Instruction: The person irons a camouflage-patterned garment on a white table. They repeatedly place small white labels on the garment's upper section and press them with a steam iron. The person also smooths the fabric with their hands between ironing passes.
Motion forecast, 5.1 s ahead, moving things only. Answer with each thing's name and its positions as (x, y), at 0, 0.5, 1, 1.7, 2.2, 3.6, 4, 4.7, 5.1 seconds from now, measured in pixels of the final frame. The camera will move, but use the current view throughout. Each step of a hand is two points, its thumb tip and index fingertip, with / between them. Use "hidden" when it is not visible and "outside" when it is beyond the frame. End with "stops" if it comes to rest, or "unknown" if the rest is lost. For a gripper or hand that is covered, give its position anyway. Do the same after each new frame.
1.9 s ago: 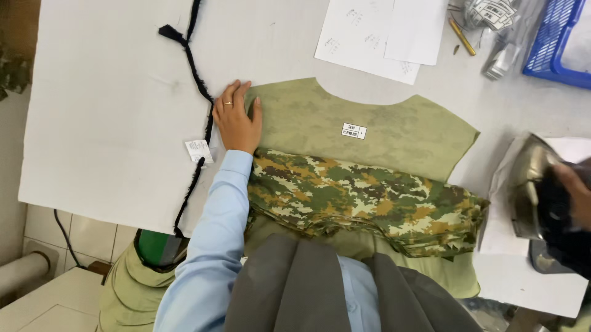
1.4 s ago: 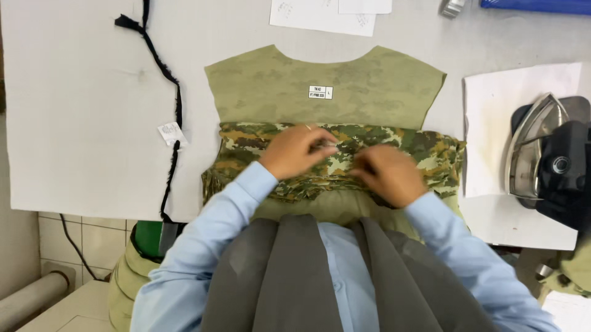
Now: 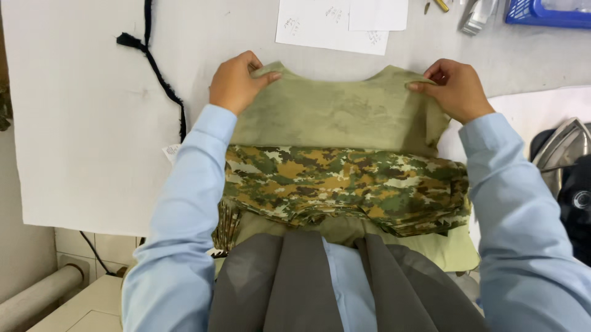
black and steel steam iron: (568, 175) (568, 175) (568, 175) (568, 175) (568, 175) hidden (548, 173) (493, 145) (522, 167)
small white size label: hidden hidden hidden outside (359, 104) (332, 112) stops
left hand: (281, 80)/(259, 78) (273, 60)/(265, 51) (380, 116)/(392, 86) (271, 104)/(258, 71) (348, 123)/(361, 102) (293, 104)/(264, 74) (273, 95)/(255, 76) (265, 101)/(253, 81) (324, 139)/(330, 130)
right hand: (410, 91)/(428, 90) (408, 77)/(420, 75) (419, 115)/(440, 86) outside (349, 112)/(357, 113) unknown

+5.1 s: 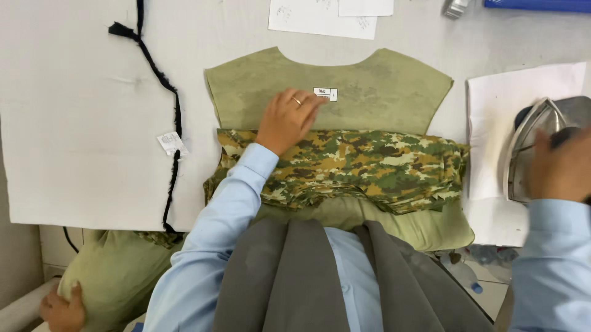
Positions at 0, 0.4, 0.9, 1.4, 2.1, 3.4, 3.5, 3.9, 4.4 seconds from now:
black and steel steam iron: (508, 132) (537, 152) stops
small white size label: hidden hidden hidden hidden outside (363, 97) (362, 97) (338, 100) (324, 95)
left hand: (319, 116)/(325, 107) (336, 167)/(338, 157) (277, 84)/(256, 81) (273, 55)/(271, 50) (256, 69)/(246, 50) (233, 85)/(229, 85) (226, 85)/(227, 84) (230, 83)/(228, 72) (312, 101)/(289, 66)

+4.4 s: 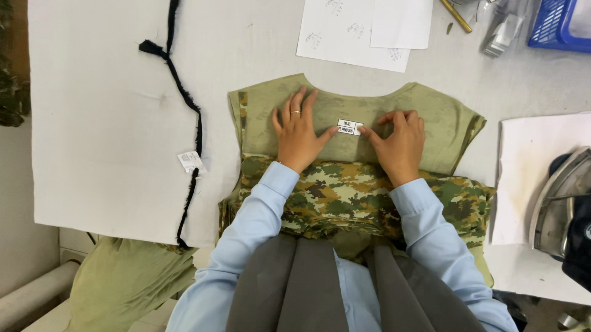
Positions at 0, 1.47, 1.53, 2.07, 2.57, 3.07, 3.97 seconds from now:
black and steel steam iron: (563, 207) (554, 182) (515, 164) (414, 142) (584, 206) stops
left hand: (336, 133)/(317, 98) (272, 112)/(264, 95) (267, 112)/(260, 96) (247, 114)/(249, 103) (296, 145)/(293, 132) (346, 203)/(354, 195) (296, 90)/(287, 76)
right hand: (363, 136)/(386, 132) (533, 159)/(559, 140) (502, 156)/(522, 133) (404, 137)/(415, 114) (588, 180)/outside (372, 213)/(378, 204) (449, 103)/(460, 93)

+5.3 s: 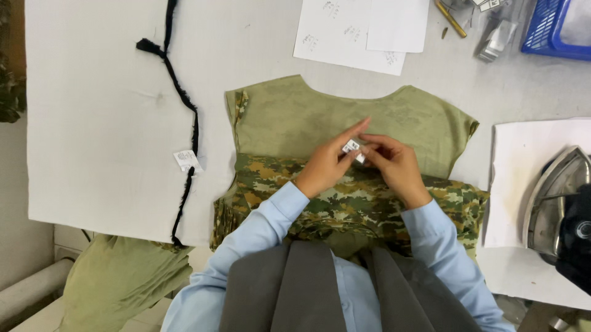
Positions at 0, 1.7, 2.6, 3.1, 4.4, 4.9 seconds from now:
black and steel steam iron: (563, 212) (570, 221) (451, 149) hidden (580, 220) (580, 220)
small white size label: (355, 150) (344, 131) (344, 131) (344, 131) (344, 131) hidden
left hand: (360, 154)/(366, 121) (289, 111)/(279, 83) (254, 101)/(243, 82) (278, 114)/(266, 97) (295, 204)/(304, 195) (299, 93)/(289, 87)
right hand: (363, 152)/(366, 139) outside (433, 145)/(452, 124) unknown

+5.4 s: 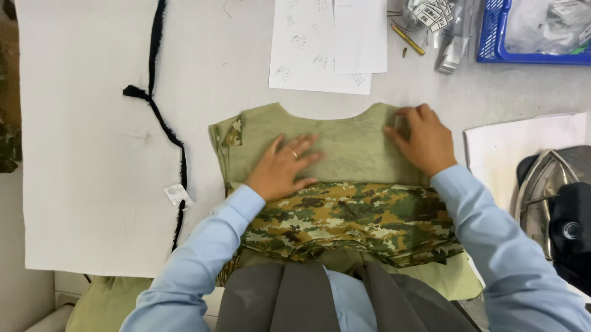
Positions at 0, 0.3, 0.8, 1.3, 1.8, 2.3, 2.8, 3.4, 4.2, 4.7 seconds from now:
black and steel steam iron: (560, 212) (560, 212) (560, 212) (560, 212) (560, 212) (560, 212) (558, 209) (340, 157) (587, 210) (590, 207)
stack of green camouflage garment panels: (337, 189) (337, 194) (337, 194) (337, 194) (337, 194) (337, 194) (337, 194) (337, 194) (337, 194) (337, 201)
small white size label: hidden (426, 18) (339, 122) (324, 144) (324, 147) (322, 147) (325, 161) stops
left hand: (309, 165)/(314, 138) (286, 141)/(269, 109) (343, 152)/(335, 116) (314, 151)/(305, 129) (315, 155)/(281, 119) (313, 156)/(282, 121) (252, 139)/(237, 117) (223, 138)/(212, 122) (226, 139)/(214, 125) (235, 268)/(214, 251)
right hand: (394, 133)/(403, 117) (421, 22)/(432, 16) (342, 125)/(350, 119) (329, 158)/(335, 150) (335, 153)/(355, 141) (332, 152)/(354, 141) (582, 177)/(565, 201) (297, 164)/(301, 149) outside (455, 285)/(487, 274)

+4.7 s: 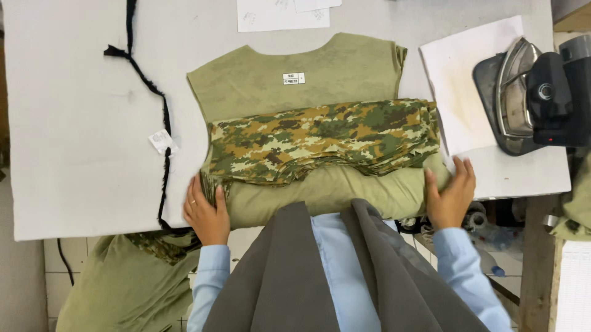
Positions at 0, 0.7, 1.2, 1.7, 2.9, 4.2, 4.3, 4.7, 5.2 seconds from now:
stack of green camouflage garment panels: (314, 131) (314, 142) (318, 145) (319, 166) (311, 156) (315, 157) stops
left hand: (220, 193)/(199, 181) (212, 205)/(184, 226) (229, 218)/(224, 247) (222, 241)/(191, 244) (292, 179)/(293, 152) (315, 188)/(313, 174) (289, 184)/(290, 175) (250, 97)/(243, 89) (245, 84)/(239, 68)
right hand: (430, 176)/(458, 163) (441, 187)/(451, 191) (409, 223)/(420, 215) (427, 245)/(469, 226) (360, 176)/(356, 152) (335, 189)/(337, 181) (364, 188)/(361, 173) (383, 85)/(387, 83) (370, 77)/(380, 63)

